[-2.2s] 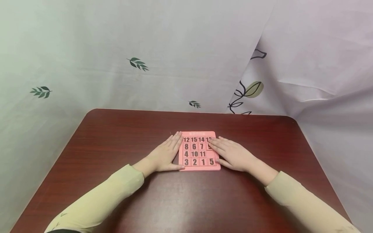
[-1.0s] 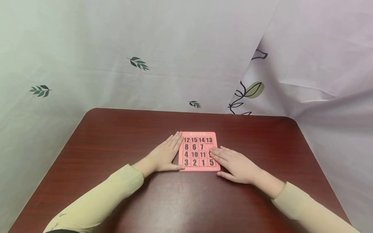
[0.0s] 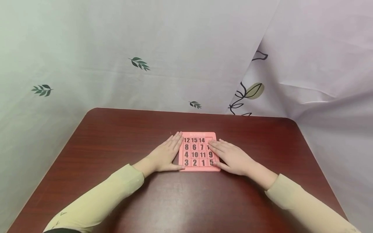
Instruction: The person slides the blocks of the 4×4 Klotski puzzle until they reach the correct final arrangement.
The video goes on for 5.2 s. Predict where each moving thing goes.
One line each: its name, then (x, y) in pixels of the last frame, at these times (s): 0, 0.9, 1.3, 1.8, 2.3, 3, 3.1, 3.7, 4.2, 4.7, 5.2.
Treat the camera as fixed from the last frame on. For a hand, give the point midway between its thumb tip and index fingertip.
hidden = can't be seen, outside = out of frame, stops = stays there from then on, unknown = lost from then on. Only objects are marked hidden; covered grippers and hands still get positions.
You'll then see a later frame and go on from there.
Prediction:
pink number 14 tile: (202, 140) (208, 140) hidden hidden hidden hidden hidden hidden (209, 140) stops
pink number 15 tile: (194, 140) (194, 140) (194, 140) (201, 140) hidden hidden hidden hidden (202, 140) stops
pink number 4 tile: (186, 155) (186, 155) (186, 155) (186, 155) (186, 155) (186, 155) (186, 155) (186, 155) (187, 154) (186, 146) (186, 147)
right hand: (209, 155) (207, 149) (196, 148) (200, 149) (187, 149) (193, 150) (191, 152) (187, 147) (187, 160) (186, 156) (186, 170)

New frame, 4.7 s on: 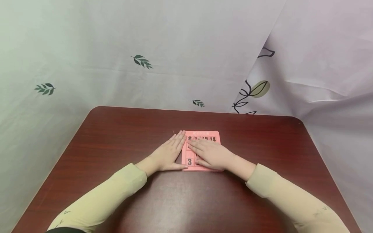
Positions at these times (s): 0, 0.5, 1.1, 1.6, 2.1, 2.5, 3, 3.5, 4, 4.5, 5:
pink number 3 tile: (189, 162) (189, 160) (190, 153) stops
pink number 2 tile: hidden hidden hidden (198, 162) (190, 161) stops
pink number 1 tile: hidden hidden hidden hidden hidden hidden hidden (206, 162) (199, 162) stops
pink number 5 tile: hidden hidden hidden hidden hidden hidden hidden hidden hidden (214, 162) (207, 162)
right hand: (189, 155) (189, 170) (189, 164) (200, 172) (190, 173) (203, 173) (200, 173) (208, 173) (203, 172) (216, 173) (209, 169)

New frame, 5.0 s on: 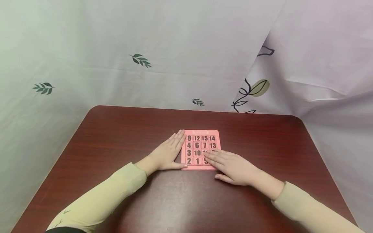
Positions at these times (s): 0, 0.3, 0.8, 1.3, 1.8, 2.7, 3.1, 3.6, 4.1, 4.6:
pink number 9 tile: (213, 153) (214, 153) (214, 160) stops
pink number 13 tile: (213, 146) (213, 146) (213, 146) (213, 146) (214, 153) (213, 153) (213, 153) (213, 153) (213, 153) hidden
pink number 14 tile: (212, 138) (212, 138) (212, 138) (212, 138) (212, 138) (212, 138) (212, 145) (213, 146) (213, 146) hidden
pink number 15 tile: (205, 138) (205, 138) (205, 138) (205, 138) (205, 138) (205, 138) (205, 138) (205, 138) (212, 139) hidden
right hand: (208, 169) (214, 162) (216, 171) (214, 158) (215, 164) (212, 147) (213, 155) (204, 148) (211, 148) (194, 147)

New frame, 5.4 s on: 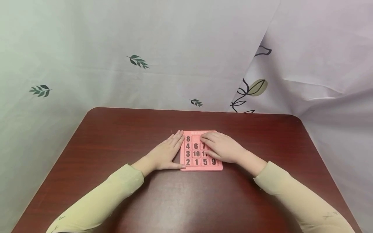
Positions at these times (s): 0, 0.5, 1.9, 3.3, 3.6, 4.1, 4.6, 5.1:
pink number 8 tile: (188, 138) (189, 139) hidden (196, 139) stops
pink number 4 tile: (188, 146) (188, 146) (188, 139) stops
pink number 2 tile: (188, 162) (188, 162) (188, 162) (188, 162) (189, 161) (188, 153) stops
right hand: (199, 146) (186, 147) (187, 149) (189, 166) (189, 172) (189, 162) (199, 174) (198, 174)

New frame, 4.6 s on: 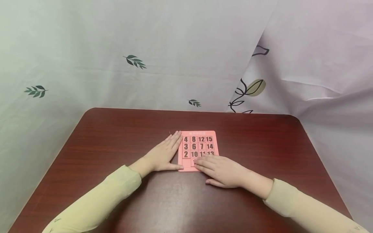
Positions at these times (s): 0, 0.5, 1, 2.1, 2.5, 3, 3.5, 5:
pink number 9 tile: hidden hidden hidden hidden (212, 163) (211, 162) (206, 162) (203, 162)
pink number 1 tile: (195, 162) (194, 162) (187, 163) stops
right hand: (197, 175) (196, 175) (189, 175) (201, 176) (214, 176) (212, 176) (211, 177) (212, 158)

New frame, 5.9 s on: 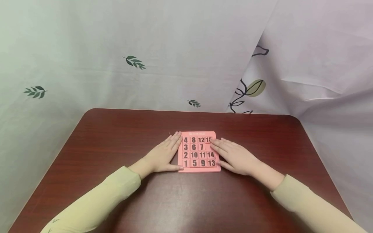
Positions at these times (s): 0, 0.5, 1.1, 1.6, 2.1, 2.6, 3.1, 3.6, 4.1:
pink number 12 tile: (201, 140) (201, 140) (201, 140) (207, 140) hidden hidden hidden hidden (209, 139)
pink number 4 tile: (186, 140) (186, 140) (186, 140) (186, 140) (186, 140) (186, 140) (186, 140) (192, 139) (194, 139)
right hand: (211, 156) (209, 154) (204, 152) (204, 150) (200, 149) (197, 150) (190, 149) (188, 149) (190, 154)

